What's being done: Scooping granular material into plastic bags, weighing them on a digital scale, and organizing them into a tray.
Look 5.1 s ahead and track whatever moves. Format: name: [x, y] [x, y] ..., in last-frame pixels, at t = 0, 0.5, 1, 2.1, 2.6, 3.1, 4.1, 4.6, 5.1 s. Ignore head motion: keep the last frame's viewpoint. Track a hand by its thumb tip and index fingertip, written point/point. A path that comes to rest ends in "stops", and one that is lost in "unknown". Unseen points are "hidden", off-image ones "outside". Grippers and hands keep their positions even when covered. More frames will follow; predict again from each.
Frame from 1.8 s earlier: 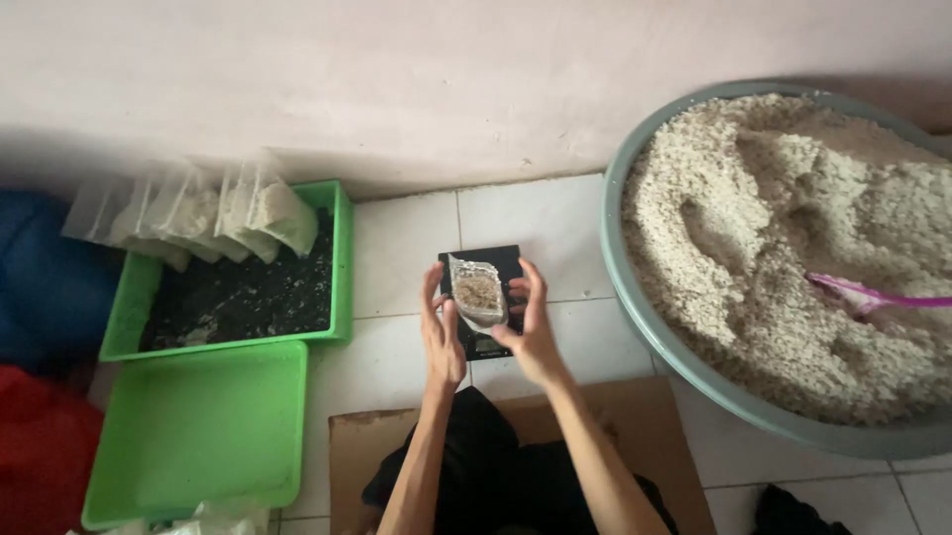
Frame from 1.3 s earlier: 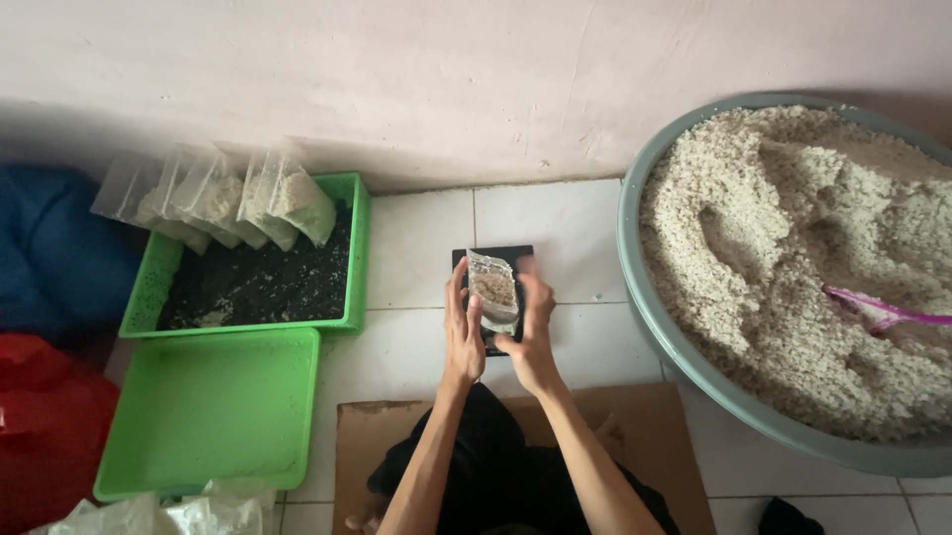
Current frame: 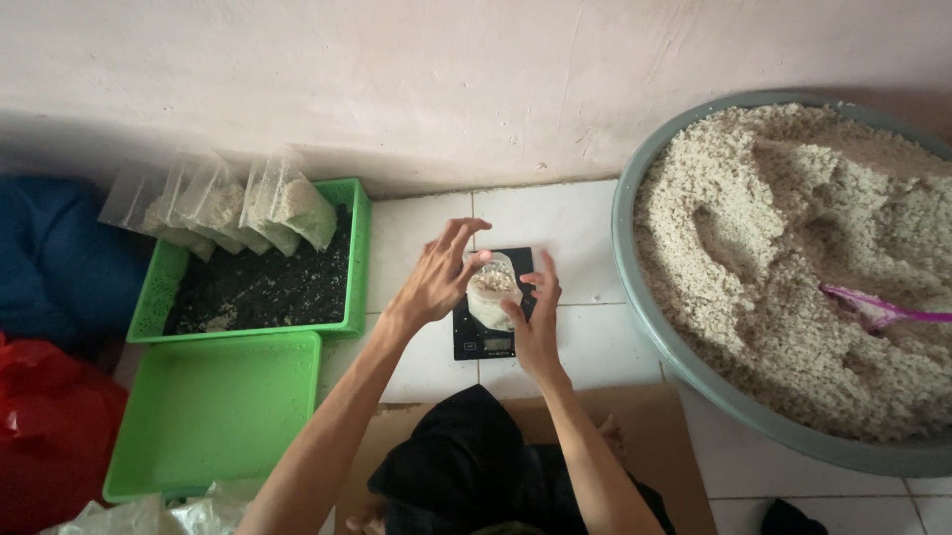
clear plastic bag of granules: [492, 290] [490, 291] [490, 291] [497, 303] [501, 306] [498, 308] [499, 313] [493, 302] [492, 304]
left hand: [491, 251]/[490, 229] [494, 259]/[491, 237] [471, 300]/[487, 252] [483, 300]/[491, 273] [486, 295]/[488, 281] [490, 298]/[490, 287] [506, 294]/[502, 285] [466, 296]/[471, 278] [469, 305]/[469, 280]
right hand: [502, 296]/[541, 251] [503, 293]/[545, 251] [507, 290]/[514, 279] [525, 281]/[525, 289] [506, 287]/[515, 295] [511, 291]/[517, 298] [515, 291]/[512, 295] [525, 289]/[523, 289] [530, 279]/[529, 284]

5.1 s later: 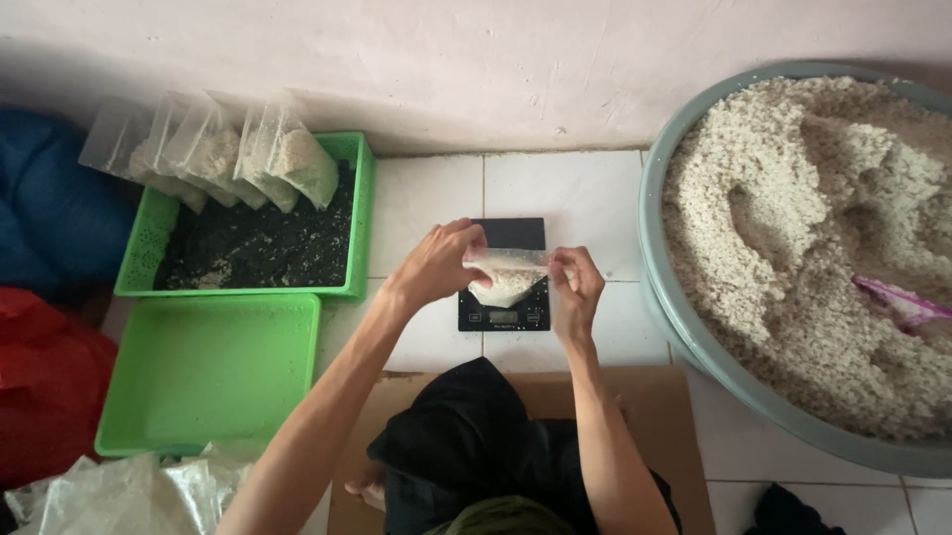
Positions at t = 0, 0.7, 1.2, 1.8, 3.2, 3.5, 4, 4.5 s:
clear plastic bag of granules: [506, 278] [506, 281] [506, 281] [499, 277] [459, 252] [387, 194] [519, 224] [922, 283]
left hand: [481, 277]/[482, 252] [498, 274]/[492, 263] [501, 271]/[498, 259] [446, 286]/[456, 256] [485, 280]/[460, 256] [429, 231]/[398, 207] [551, 278]/[528, 231] [806, 300]/[897, 209]
right hand: [550, 255]/[546, 260] [528, 261]/[533, 265] [529, 265]/[530, 260] [587, 252]/[574, 254] [565, 258]/[558, 261] [545, 265]/[542, 261] [610, 288]/[618, 262] [817, 293]/outside

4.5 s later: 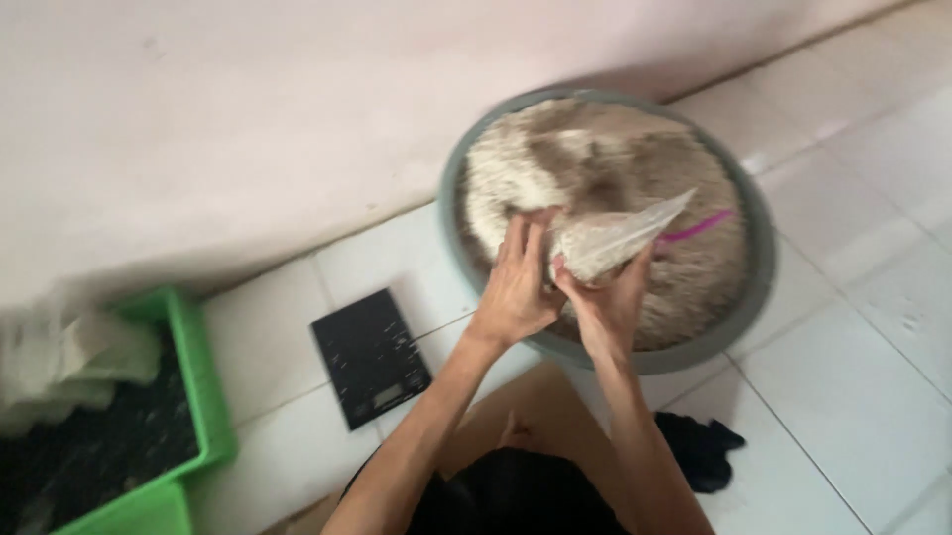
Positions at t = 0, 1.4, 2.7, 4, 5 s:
clear plastic bag of granules: [607, 242] [313, 351] [92, 334] [126, 326] [126, 326]
black digital scale: [370, 358] [370, 358] [370, 358] [390, 307] [539, 290]
left hand: [557, 285]/[561, 202] [348, 372]/[322, 357] [151, 353]/[71, 374] [379, 387]/[318, 344] [506, 345]/[469, 286]
right hand: [558, 277]/[625, 219] [379, 364]/[401, 307] [368, 382]/[377, 369] [464, 351]/[457, 328] [685, 253]/[635, 176]

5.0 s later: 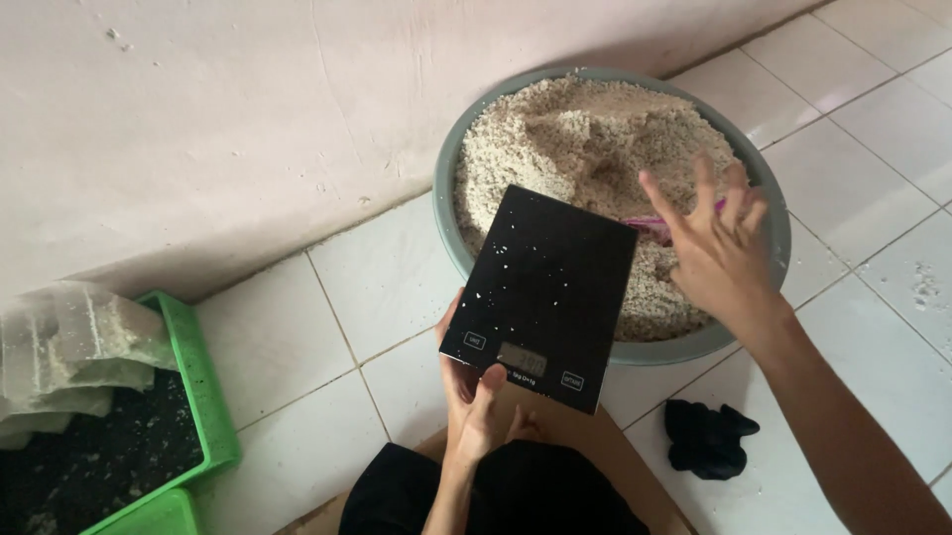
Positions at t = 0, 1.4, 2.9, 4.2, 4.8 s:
black digital scale: [540, 297] [566, 318] [353, 377] [365, 369] [364, 367]
left hand: [503, 369]/[464, 297] [521, 378]/[488, 311] [355, 428]/[303, 417] [357, 425]/[334, 417] [346, 427]/[330, 419]
right hand: [698, 253]/[644, 171] [610, 222]/[610, 167] [410, 388]/[404, 375] [436, 384]/[425, 365] [439, 381]/[430, 370]

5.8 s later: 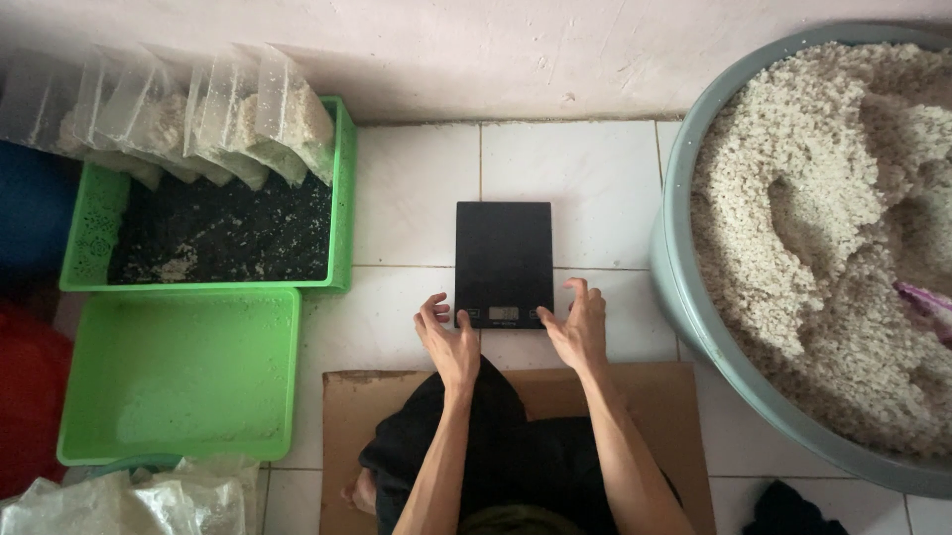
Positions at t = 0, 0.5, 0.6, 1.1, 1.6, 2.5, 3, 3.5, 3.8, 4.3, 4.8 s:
empty clear plastic bag: hidden hidden hidden hidden hidden hidden hidden outside outside [154, 417] [504, 311]
left hand: [465, 316]/[445, 296] [464, 316]/[446, 299] [463, 316]/[447, 299] [462, 313]/[449, 297] [458, 307]/[442, 291] [479, 302]/[472, 286] [319, 361]/[302, 339] outside outside [179, 521]/[26, 482] [459, 382]/[477, 288]
right hand: [538, 312]/[566, 287] [553, 301]/[568, 291] [554, 305]/[566, 296] [574, 312]/[565, 296] [591, 292]/[584, 274] [606, 286]/[618, 234] [551, 301]/[544, 263] [540, 302]/[530, 274] [536, 305]/[525, 275] [514, 329]/[502, 295] [529, 361]/[558, 251]

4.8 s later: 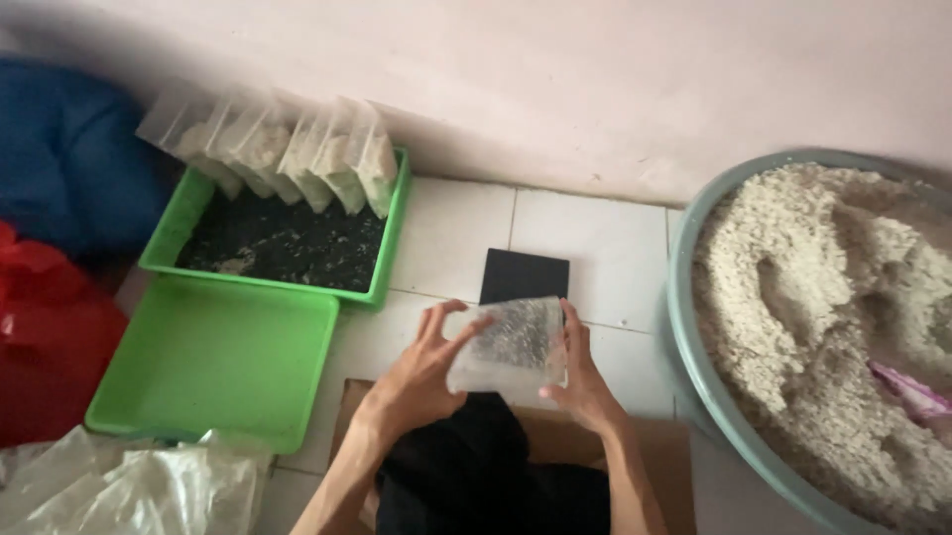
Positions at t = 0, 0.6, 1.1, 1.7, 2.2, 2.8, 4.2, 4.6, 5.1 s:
empty clear plastic bag: [510, 346] [548, 342] [588, 309] [768, 280] [870, 325] [869, 318] [868, 317] [865, 314] [881, 319]
pink plastic scoop: [913, 391] [913, 391] [913, 391] [913, 391] [937, 421] outside outside [922, 460] outside
left hand: [461, 398]/[492, 316] [515, 370]/[573, 294] [606, 353]/[574, 238] [802, 354]/[797, 230] [879, 387]/[895, 270] [877, 373]/[881, 267] [889, 368]/[865, 268] [883, 369]/[873, 269] [889, 375]/[878, 269]
right hand: [525, 391]/[564, 304] [559, 398]/[572, 317] [556, 377]/[564, 350] [811, 404]/[850, 357] outside outside outside [950, 477]/outside outside

